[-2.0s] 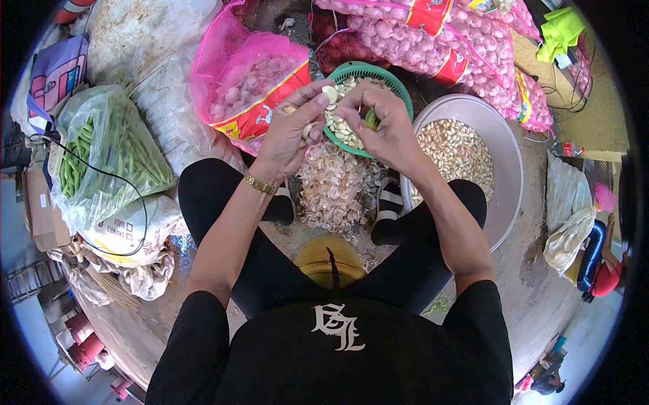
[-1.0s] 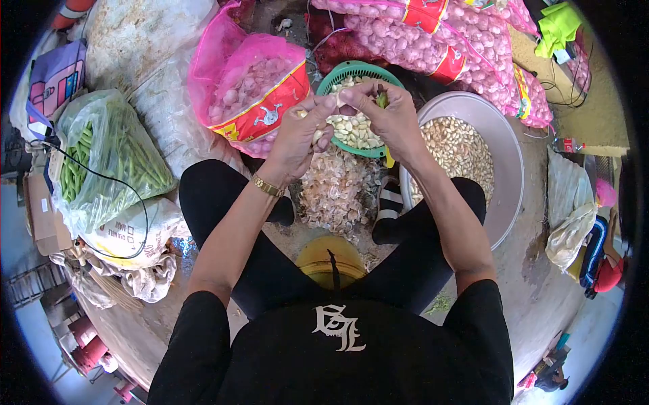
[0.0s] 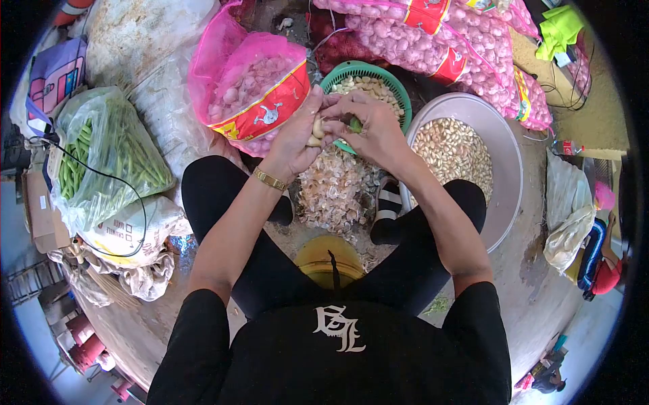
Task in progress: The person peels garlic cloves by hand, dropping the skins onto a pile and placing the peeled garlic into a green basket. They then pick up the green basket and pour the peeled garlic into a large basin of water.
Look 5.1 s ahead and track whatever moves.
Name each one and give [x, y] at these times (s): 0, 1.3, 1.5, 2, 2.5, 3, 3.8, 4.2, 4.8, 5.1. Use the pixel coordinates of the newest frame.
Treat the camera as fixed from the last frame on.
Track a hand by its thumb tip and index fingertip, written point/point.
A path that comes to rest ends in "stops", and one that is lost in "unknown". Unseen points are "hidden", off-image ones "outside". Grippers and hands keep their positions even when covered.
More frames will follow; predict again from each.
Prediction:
small yellow-green knife: [356, 126] [371, 141] [376, 147] [379, 158] [388, 161] [379, 156] [365, 148] [354, 141] [368, 115] [368, 107]
garlic clove: hidden [332, 100] [334, 103] [329, 99] [329, 109] [325, 105] [308, 91] [311, 91] [328, 94] [332, 97]
handful of garlic cloves: [316, 132] [299, 125] [300, 125] [298, 122] [296, 120] [292, 118] [294, 120] [298, 121] [316, 124] [318, 124]
left hand: [309, 87]/[338, 101] [326, 104]/[331, 96] [330, 105]/[335, 98] [326, 104]/[328, 100] [333, 114]/[335, 104] [318, 104]/[321, 101] [294, 87]/[311, 87] [298, 90]/[314, 89] [317, 93]/[329, 90] [318, 93]/[331, 92]
right hand: [330, 129]/[329, 112] [350, 91]/[350, 122] [344, 96]/[348, 126] [336, 95]/[331, 121] [334, 104]/[344, 115] [335, 116]/[335, 122] [330, 154]/[335, 141] [329, 154]/[326, 133] [339, 105]/[340, 99] [340, 103]/[344, 100]

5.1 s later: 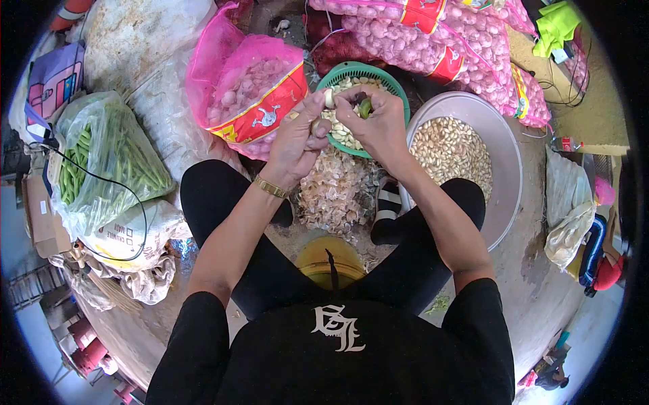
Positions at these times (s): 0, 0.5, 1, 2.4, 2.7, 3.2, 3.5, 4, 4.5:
small yellow-green knife: [365, 108] [374, 104] [372, 104] [374, 99] [392, 94] [349, 159] [339, 169] [341, 137] [370, 111]
garlic clove: [329, 98] [333, 97] [334, 99] [333, 97] [329, 93] [358, 94] hidden hidden hidden
handful of garlic cloves: [315, 126] [304, 121] [298, 114] [301, 111] [303, 115] [312, 108] [318, 116] [313, 113] [300, 119]
left hand: [315, 95]/[327, 94] [326, 97]/[330, 94] [326, 100]/[332, 92] [331, 96]/[336, 91] [325, 93]/[331, 85] [333, 82]/[338, 87] [307, 78]/[335, 91] [299, 86]/[324, 90] [323, 101]/[331, 94]
right hand: [337, 105]/[341, 102] [343, 98]/[346, 102] [343, 97]/[342, 99] [351, 92]/[352, 94] [366, 84]/[367, 87] [336, 165]/[339, 157] [330, 181]/[334, 170] [320, 139]/[315, 124] [339, 101]/[337, 106]

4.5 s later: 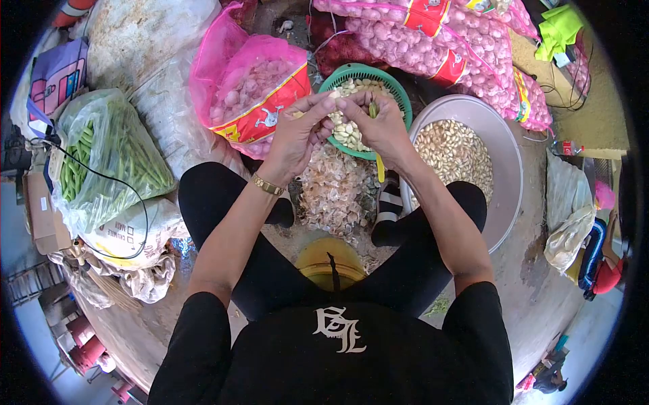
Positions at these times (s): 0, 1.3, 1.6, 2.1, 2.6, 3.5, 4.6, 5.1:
small yellow-green knife: [374, 113] [394, 160] [397, 162] [403, 169] [395, 147] [379, 109] [365, 110] [360, 111]
garlic clove: [335, 96] [340, 106] [344, 110] [332, 99] [312, 86] [336, 93] [330, 87] [329, 83]
left hand: [328, 102]/[335, 96] [340, 111]/[341, 99] [344, 115]/[346, 103] [333, 102]/[329, 96] [310, 89]/[315, 83] [333, 104]/[336, 91] [328, 95]/[328, 86] [327, 94]/[328, 85]
right hand: [343, 102]/[341, 108] [347, 97]/[350, 112] [349, 98]/[348, 111] [352, 110]/[356, 125] [338, 135]/[342, 145] [350, 100]/[351, 94] [340, 104]/[340, 91] [339, 102]/[335, 87]

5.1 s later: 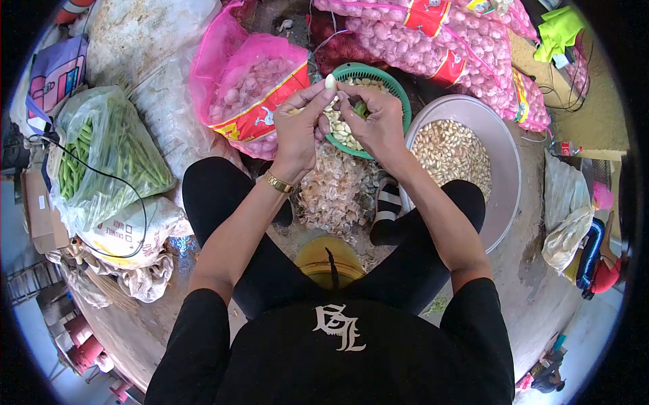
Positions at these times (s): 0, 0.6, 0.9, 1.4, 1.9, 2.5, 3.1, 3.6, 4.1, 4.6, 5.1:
small yellow-green knife: [361, 109] [375, 99] [372, 100] [380, 111] [370, 95] [363, 94] [357, 101] [373, 96] [368, 97] [351, 90] [335, 98]
garlic clove: [331, 82] [333, 85] [335, 86] [330, 87] [332, 88] [336, 92] [335, 90] [330, 90] [337, 95] [319, 89] [323, 89]
handful of garlic cloves: [298, 112] [314, 118] [305, 113] [313, 116] [315, 118] [304, 115] [308, 118] [313, 119] [317, 123] [304, 117] [311, 115]
left hand: [329, 92]/[329, 84] [321, 89]/[329, 83] [332, 94]/[334, 88] [320, 88]/[327, 81] [322, 89]/[330, 85] [330, 94]/[335, 89] [325, 93]/[332, 89] [317, 89]/[331, 87] [329, 95]/[342, 90] [309, 89]/[318, 87] [307, 86]/[320, 87]
right hand: [341, 101]/[337, 86] [351, 87]/[350, 87] [347, 88]/[345, 89] [355, 87]/[358, 85] [348, 90]/[361, 88] [345, 94]/[364, 92] [340, 102]/[348, 100] [346, 93]/[359, 81] [345, 97]/[354, 89] [347, 98]/[346, 95] [338, 105]/[331, 84]

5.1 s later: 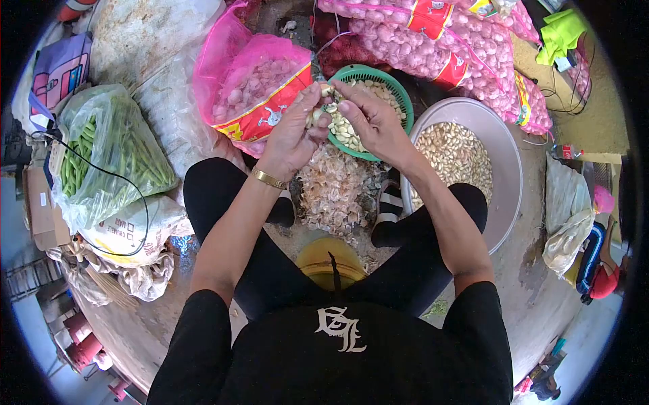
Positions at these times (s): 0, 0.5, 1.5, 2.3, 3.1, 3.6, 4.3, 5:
small yellow-green knife: [339, 99] [339, 101] [340, 104] [355, 114] [350, 134] [335, 147] [367, 119] [376, 114]
garlic clove: [327, 90] [327, 88] [328, 98] [321, 90] [303, 87] [305, 87] [325, 101] [335, 102]
handful of garlic cloves: [314, 116] [318, 116] [307, 122] [299, 114] [282, 115] [288, 114] [290, 113] [295, 110]
left hand: [311, 87]/[324, 88] [317, 88]/[324, 85] [316, 93]/[324, 92] [312, 86]/[326, 80] [289, 85]/[299, 80] [294, 86]/[304, 80] [318, 97]/[326, 92] [328, 99]/[334, 93]
right hand: [342, 107]/[335, 85] [343, 98]/[331, 85] [343, 110]/[328, 92] [343, 95]/[329, 88] [337, 138]/[336, 128] [334, 159]/[325, 145] [336, 115]/[330, 115] [343, 111]/[337, 113]

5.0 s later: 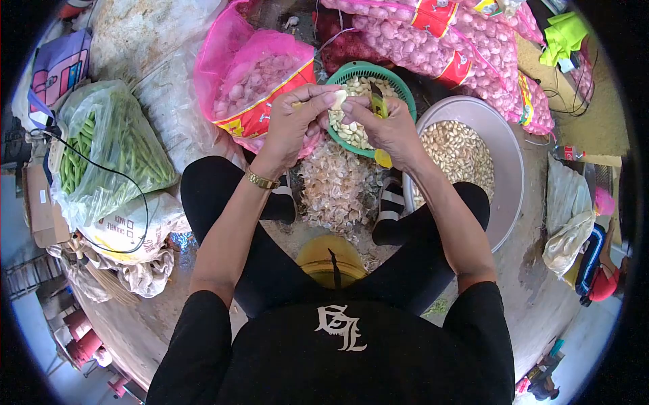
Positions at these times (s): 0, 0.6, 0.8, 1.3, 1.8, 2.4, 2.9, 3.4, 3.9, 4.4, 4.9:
small yellow-green knife: [380, 111] [377, 110] [375, 110] [374, 104] [377, 105] [374, 102] [372, 98] [377, 92] [371, 97] stops
garlic clove: [339, 98] [338, 97] [338, 95] [341, 93] [335, 94] [335, 93] [334, 93] [334, 89] [338, 94] [330, 93] [326, 99]
left hand: [332, 96]/[337, 89] [332, 96]/[336, 90] [331, 96]/[334, 92] [336, 101]/[339, 90] [338, 106]/[338, 85] [332, 98]/[335, 85] [335, 104]/[337, 85] [332, 98]/[329, 80] [332, 101]/[337, 88] [328, 99]/[329, 90] [317, 101]/[320, 92]
right hand: [347, 108]/[341, 110] [346, 105]/[339, 109] [346, 104]/[338, 107] [345, 101]/[344, 105] [347, 101]/[345, 86] [344, 98]/[340, 99] [344, 98]/[346, 102] [351, 90]/[347, 90] [347, 101]/[347, 94] [341, 101]/[345, 96] [342, 103]/[336, 97]

